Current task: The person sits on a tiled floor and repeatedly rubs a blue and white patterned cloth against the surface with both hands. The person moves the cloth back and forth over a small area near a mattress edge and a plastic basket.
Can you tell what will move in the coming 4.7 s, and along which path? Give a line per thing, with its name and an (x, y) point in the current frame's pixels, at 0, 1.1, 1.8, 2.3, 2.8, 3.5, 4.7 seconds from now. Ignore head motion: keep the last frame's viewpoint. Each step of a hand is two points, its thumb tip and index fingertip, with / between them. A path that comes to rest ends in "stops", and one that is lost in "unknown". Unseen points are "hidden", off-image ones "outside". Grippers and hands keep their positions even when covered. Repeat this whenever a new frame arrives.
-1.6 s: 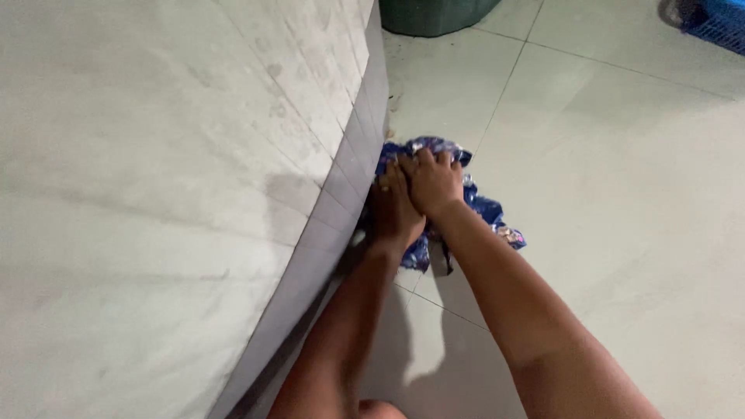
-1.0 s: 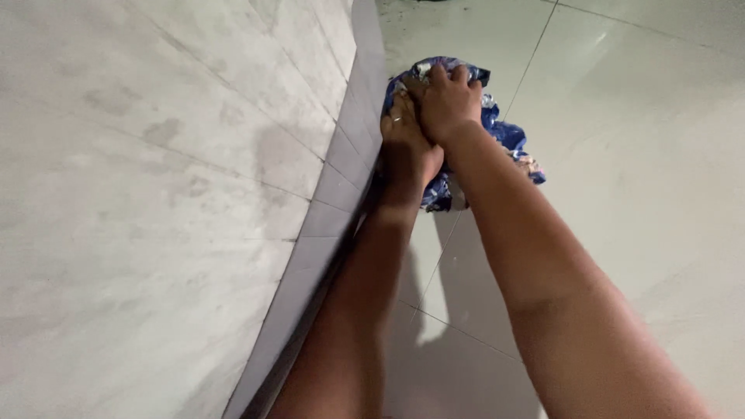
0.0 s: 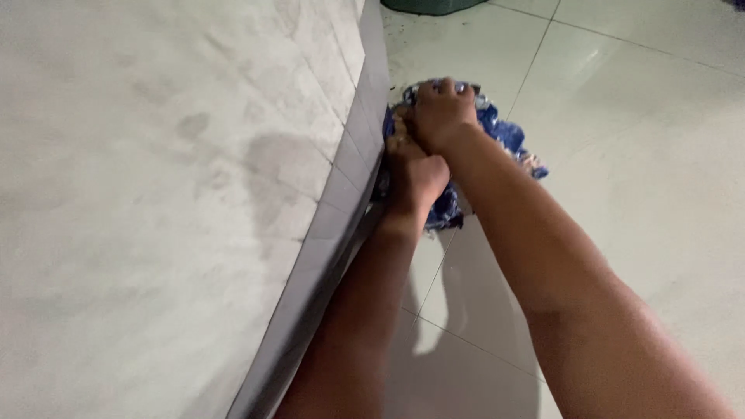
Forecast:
blue and white patterned cloth: (452, 149) (528, 354) outside (641, 277) (682, 170) (639, 336) (655, 368)
left hand: (428, 150)/(407, 110) (517, 363)/(509, 336) outside/(590, 392) (647, 270)/(653, 235) (680, 159)/(690, 131) (606, 351)/(627, 321) (653, 344)/(654, 299)
right hand: (413, 111)/(425, 98) (520, 352)/(520, 320) outside/(622, 394) (651, 275)/(678, 251) (699, 163)/(726, 139) (622, 363)/(651, 338) (668, 358)/(710, 335)

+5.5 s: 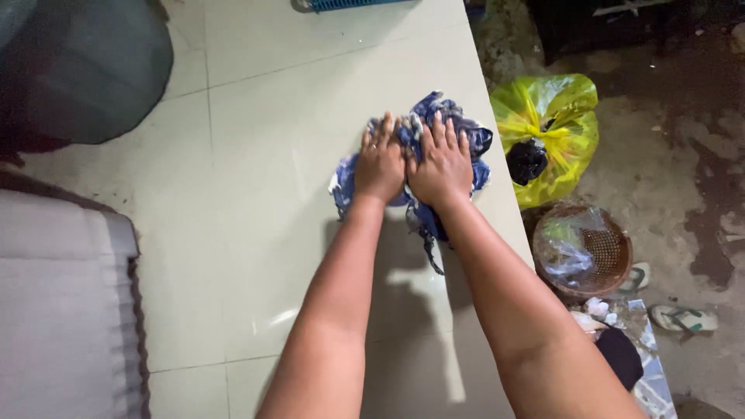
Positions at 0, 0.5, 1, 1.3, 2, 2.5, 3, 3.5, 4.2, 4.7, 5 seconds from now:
blue and white patterned cloth: (410, 163) (432, 288) (344, 268) (345, 183) (468, 244) (467, 377) (459, 343) (447, 219) (441, 186) (456, 359) (459, 408)
left hand: (402, 153)/(399, 122) (413, 284)/(391, 252) (325, 268)/(292, 260) (318, 177)/(289, 160) (474, 245)/(464, 214) (459, 403)/(446, 373) (456, 330)/(443, 296) (442, 204)/(433, 174) (437, 181)/(425, 154) (444, 355)/(425, 326) (455, 407)/(430, 377)
right hand: (407, 153)/(423, 122) (423, 292)/(446, 254) (344, 274)/(324, 250) (346, 172)/(329, 151) (482, 227)/(525, 205) (467, 382)/(501, 350) (460, 331)/(471, 291) (448, 206)/(454, 171) (441, 181)/(450, 151) (448, 359)/(461, 317) (460, 412)/(478, 370)

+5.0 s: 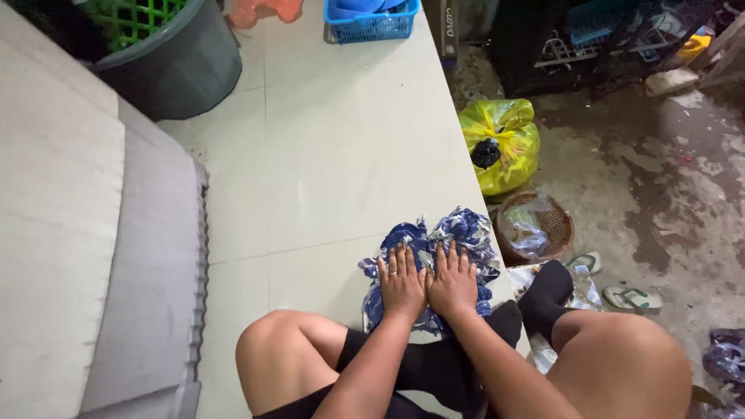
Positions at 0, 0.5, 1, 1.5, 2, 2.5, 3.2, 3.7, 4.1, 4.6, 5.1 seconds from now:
blue and white patterned cloth: (428, 270) (426, 243) (423, 188) (420, 149) (421, 191) (433, 271) (434, 240) (428, 176) (425, 153) (425, 202) (433, 281)
left hand: (426, 270)/(409, 249) (426, 237)/(411, 216) (422, 179)/(413, 159) (419, 140)/(410, 123) (418, 187)/(407, 170) (431, 276)/(413, 256) (431, 228)/(418, 209) (425, 167)/(417, 150) (422, 146)/(415, 128) (422, 200)/(411, 183) (428, 283)/(411, 261)
right hand: (429, 272)/(441, 246) (429, 236)/(433, 213) (426, 179)/(429, 158) (421, 139)/(427, 123) (421, 188)/(427, 167) (433, 273)/(442, 247) (436, 231)/(440, 209) (429, 168)/(432, 152) (425, 146)/(431, 130) (427, 200)/(431, 178) (431, 278)/(440, 253)

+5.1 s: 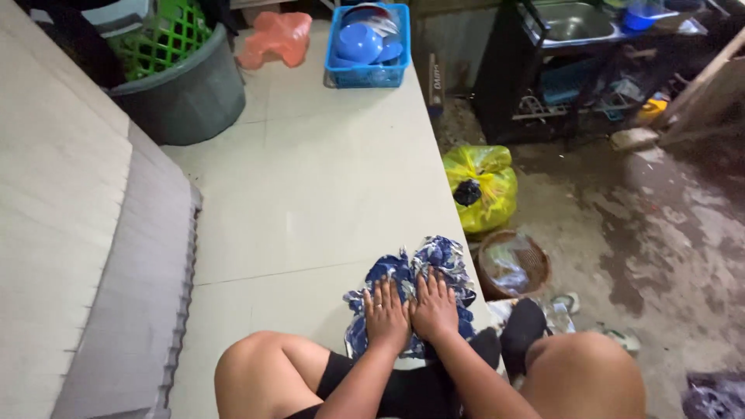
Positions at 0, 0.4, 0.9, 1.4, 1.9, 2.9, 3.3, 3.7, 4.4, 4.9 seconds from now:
blue and white patterned cloth: (412, 298) (411, 298) (409, 240) (406, 189) (404, 187) (403, 283) (401, 250) (401, 216) (419, 189) (420, 265)
left hand: (407, 300)/(391, 278) (408, 293)/(393, 270) (406, 232)/(396, 212) (403, 185)/(398, 167) (401, 185)/(396, 168) (401, 281)/(389, 260) (397, 245)/(389, 224) (399, 207)/(392, 189) (420, 183)/(414, 170) (416, 265)/(408, 246)
right hand: (410, 295)/(420, 272) (410, 290)/(420, 268) (408, 232)/(414, 213) (407, 184)/(412, 171) (406, 182)/(410, 169) (406, 282)/(409, 261) (401, 242)/(406, 228) (402, 206)/(405, 193) (421, 179)/(438, 168) (420, 262)/(434, 246)

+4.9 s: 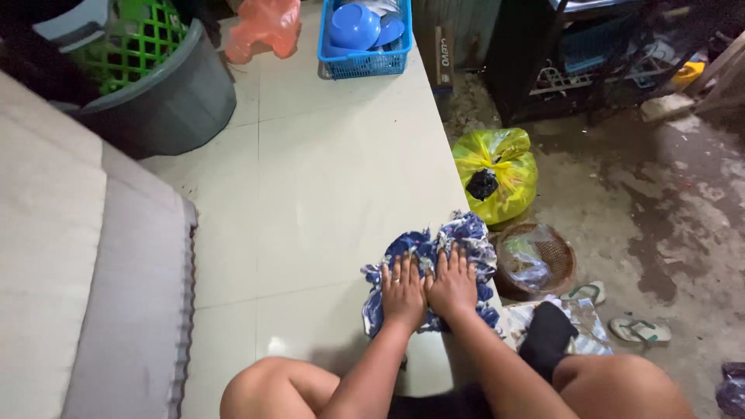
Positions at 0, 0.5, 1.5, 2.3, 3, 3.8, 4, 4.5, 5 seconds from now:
blue and white patterned cloth: (428, 277) (425, 300) (435, 262) (429, 259) (427, 282) (420, 237) (418, 225) (419, 269) (423, 294)
left hand: (424, 278)/(414, 257) (421, 296)/(409, 273) (434, 255)/(424, 234) (425, 254)/(419, 233) (424, 285)/(414, 262) (418, 232)/(411, 212) (417, 223)/(410, 202) (417, 270)/(406, 249) (420, 290)/(410, 267)
right hand: (429, 273)/(443, 253) (424, 294)/(436, 270) (437, 254)/(453, 238) (428, 250)/(432, 234) (428, 284)/(433, 264) (421, 231)/(425, 213) (420, 221)/(424, 204) (421, 269)/(427, 248) (425, 286)/(430, 269)

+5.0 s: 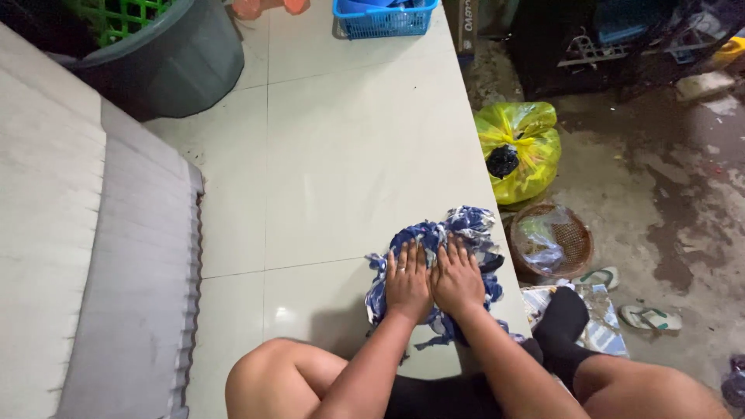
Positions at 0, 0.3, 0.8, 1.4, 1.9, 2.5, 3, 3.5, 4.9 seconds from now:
blue and white patterned cloth: (433, 275) (433, 229) (429, 187) (430, 252) (434, 286) (430, 202) (428, 179) (435, 258) (423, 199)
left hand: (430, 271)/(421, 246) (430, 222)/(423, 200) (427, 179)/(421, 160) (429, 255)/(418, 232) (431, 285)/(421, 259) (429, 195)/(421, 175) (426, 173)/(419, 153) (429, 262)/(420, 239) (420, 186)/(413, 165)
right hand: (435, 266)/(441, 249) (432, 218)/(438, 202) (431, 176)/(437, 161) (433, 254)/(440, 233) (436, 283)/(441, 262) (432, 192)/(435, 176) (433, 170)/(438, 153) (438, 261)/(443, 239) (425, 182)/(428, 157)

